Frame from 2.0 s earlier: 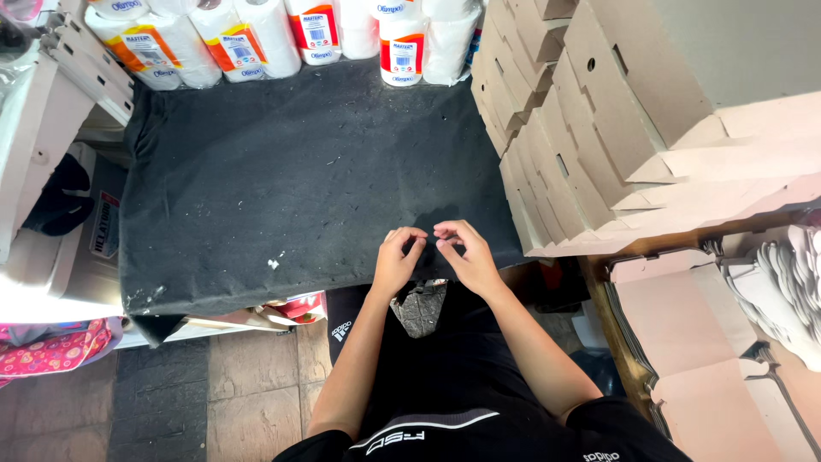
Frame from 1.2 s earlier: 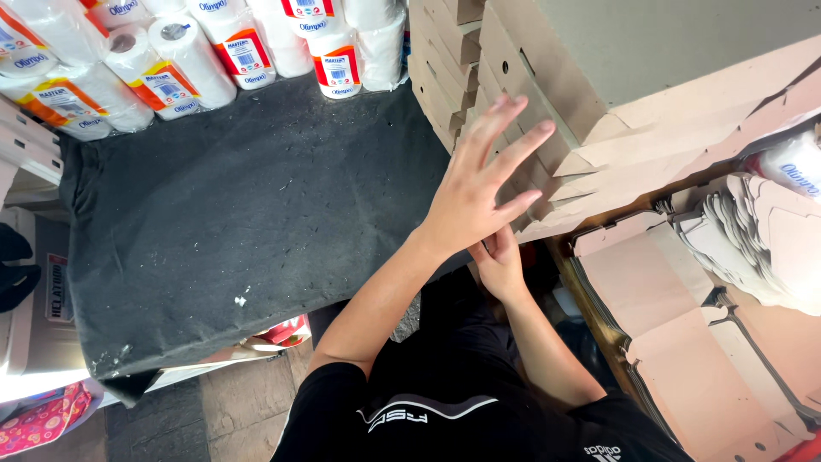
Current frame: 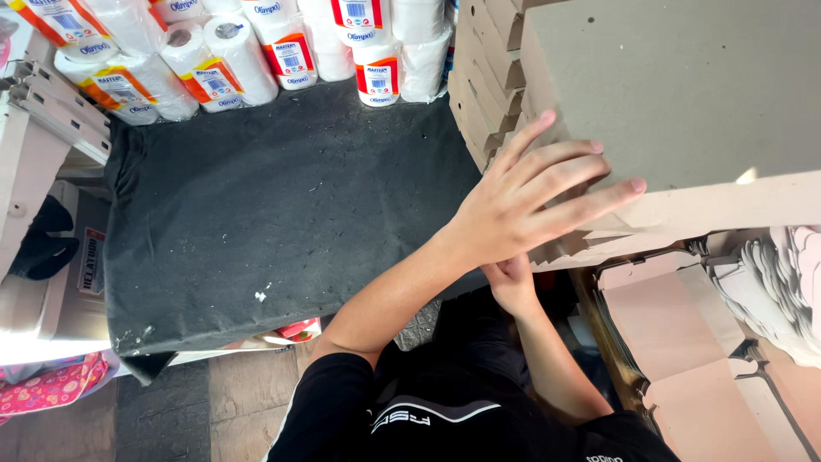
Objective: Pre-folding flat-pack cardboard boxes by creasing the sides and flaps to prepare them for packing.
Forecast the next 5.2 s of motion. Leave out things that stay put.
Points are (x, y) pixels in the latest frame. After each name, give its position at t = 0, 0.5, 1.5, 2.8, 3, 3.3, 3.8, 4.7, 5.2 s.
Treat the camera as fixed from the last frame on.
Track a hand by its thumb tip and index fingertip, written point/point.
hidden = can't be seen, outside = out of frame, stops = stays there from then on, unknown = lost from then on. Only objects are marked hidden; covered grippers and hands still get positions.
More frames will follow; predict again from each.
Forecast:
brown cardboard clamshell box: (673, 109) (533, 145) (368, 208) (339, 192) (341, 200) (337, 203) (339, 206) (344, 205) (356, 206)
left hand: (603, 184)/(635, 180) (444, 308)/(436, 257) (392, 261)/(353, 236) (337, 258)/(295, 249) (324, 252)/(290, 243) (313, 254)/(297, 253) (392, 258)/(381, 242) (399, 249)/(401, 247) (404, 257)/(403, 255)
right hand: (480, 253)/(481, 239) (450, 257)/(447, 245) (384, 276)/(388, 232) (403, 248)/(389, 225) (409, 242)/(393, 219) (403, 245)/(394, 219) (404, 248)/(399, 216) (405, 253)/(415, 207) (395, 285)/(407, 248)

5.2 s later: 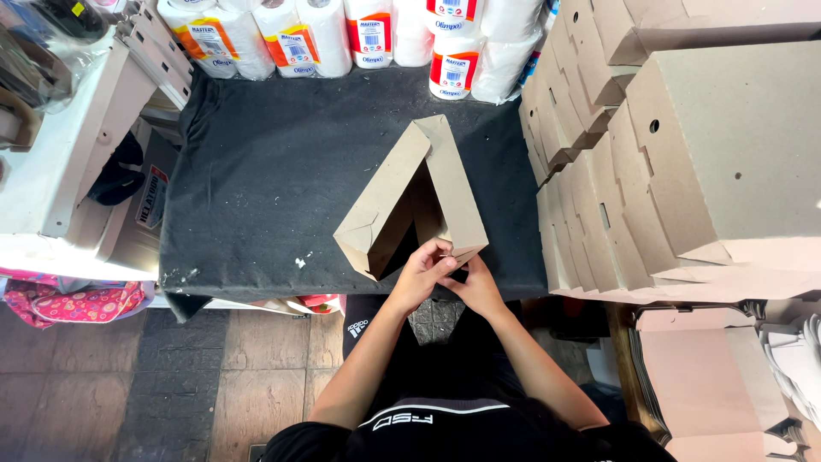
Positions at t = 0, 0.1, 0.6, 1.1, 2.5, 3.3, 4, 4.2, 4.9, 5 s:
brown cardboard clamshell box: (414, 195) (418, 195) (407, 190) (396, 193) (399, 215) (410, 211) (422, 207) (426, 206) (432, 204) (433, 205)
left hand: (452, 255)/(451, 252) (458, 266)/(454, 253) (447, 273)/(443, 260) (454, 268)/(453, 263) (456, 277)/(452, 262) (455, 265)/(457, 255) (462, 257)/(467, 253) (464, 253)/(469, 250) (471, 242)/(470, 235) (464, 232)/(463, 223)
right hand: (434, 280)/(453, 246) (435, 276)/(451, 248) (438, 275)/(460, 242) (443, 275)/(467, 234) (456, 275)/(481, 226) (451, 268)/(474, 238) (458, 262)/(481, 237) (458, 263)/(482, 240) (457, 260)/(487, 233) (457, 260)/(489, 233)

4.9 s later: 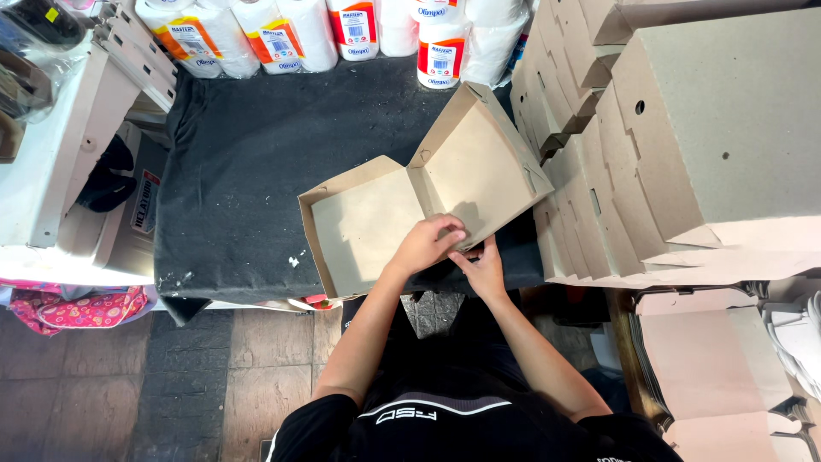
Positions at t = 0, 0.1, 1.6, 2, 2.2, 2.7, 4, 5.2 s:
brown cardboard clamshell box: (423, 196) (425, 197) (428, 197) (428, 197) (427, 201) (429, 194) (395, 186) (391, 191)
left hand: (463, 233)/(462, 226) (455, 223)/(454, 214) (430, 157)/(425, 150) (424, 159)/(420, 154) (420, 164)/(417, 155) (427, 201)/(422, 197) (352, 294)/(362, 281) (339, 309)/(336, 301)
right hand: (451, 252)/(481, 223) (451, 252)/(483, 223) (449, 260)/(467, 236) (451, 258)/(471, 234) (454, 253)/(471, 237) (453, 246)/(470, 231) (444, 218)/(455, 211) (401, 254)/(404, 237)

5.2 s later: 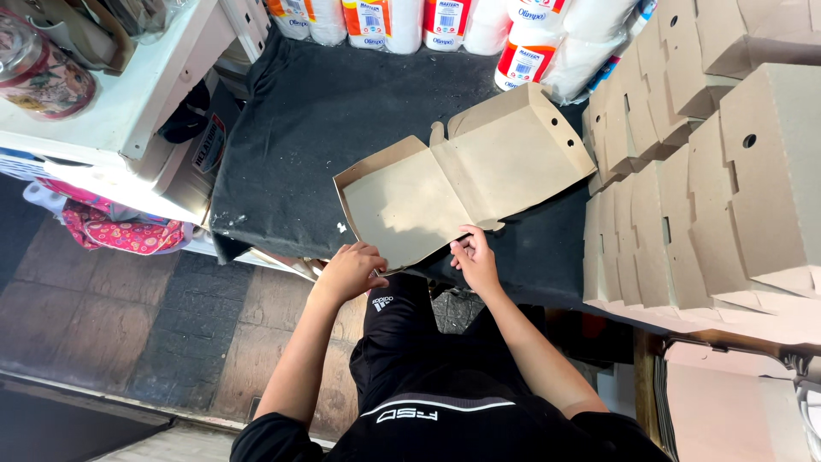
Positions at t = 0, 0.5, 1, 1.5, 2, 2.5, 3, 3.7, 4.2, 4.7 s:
left hand: (383, 283)/(381, 275) (401, 271)/(398, 269) (402, 268)/(399, 269) (402, 264)/(402, 264) (397, 262)/(399, 260) (383, 214)/(375, 205) (354, 184)/(351, 165) (352, 174)/(353, 177) stops

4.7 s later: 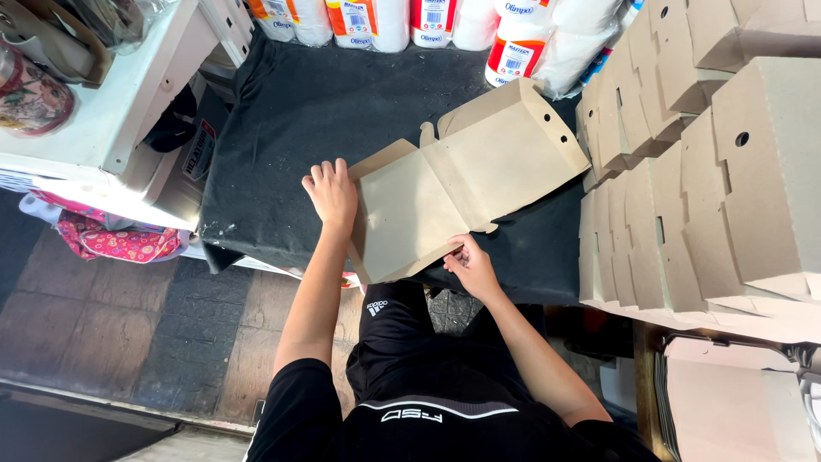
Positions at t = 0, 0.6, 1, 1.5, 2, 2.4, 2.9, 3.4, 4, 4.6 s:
brown cardboard clamshell box: (452, 184) (447, 184) (433, 173) (422, 176) (400, 169) (402, 170) (402, 174) (407, 174) (406, 175) (416, 182)
left hand: (343, 180)/(341, 177) (335, 221)/(308, 200) (359, 251)/(343, 233) (371, 245)/(377, 237) (329, 227)/(336, 213) (326, 235)/(335, 211) (347, 243)/(350, 219) (421, 243)/(417, 235) (421, 254)/(417, 239) (460, 259)/(464, 244)
right hand: (447, 258)/(449, 243) (446, 256)/(447, 244) (425, 261)/(424, 234) (402, 262)/(409, 223) (463, 239)/(463, 221) (511, 241)/(518, 229) (521, 258)/(527, 247) (515, 262)/(523, 239) (514, 263)/(535, 236) (538, 258)/(553, 230)

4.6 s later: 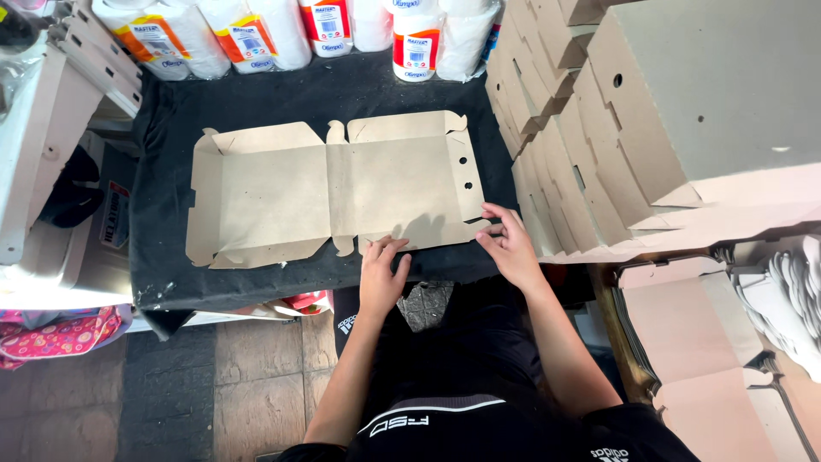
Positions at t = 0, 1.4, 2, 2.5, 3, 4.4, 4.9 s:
brown cardboard clamshell box: (712, 96) (727, 125) (570, 138) (454, 173) (434, 197) (391, 184) (374, 179)
left hand: (409, 256)/(408, 241) (642, 161)/(689, 162) (463, 196)/(504, 186) (400, 234)/(407, 215) (421, 268)/(395, 228) (379, 229)/(330, 209) (323, 201)/(275, 199)
right hand: (479, 235)/(485, 206) (615, 225)/(600, 205) (597, 229)/(579, 205) (533, 221)/(536, 197) (452, 228)/(488, 181) (431, 257)/(460, 199) (453, 233)/(467, 209)

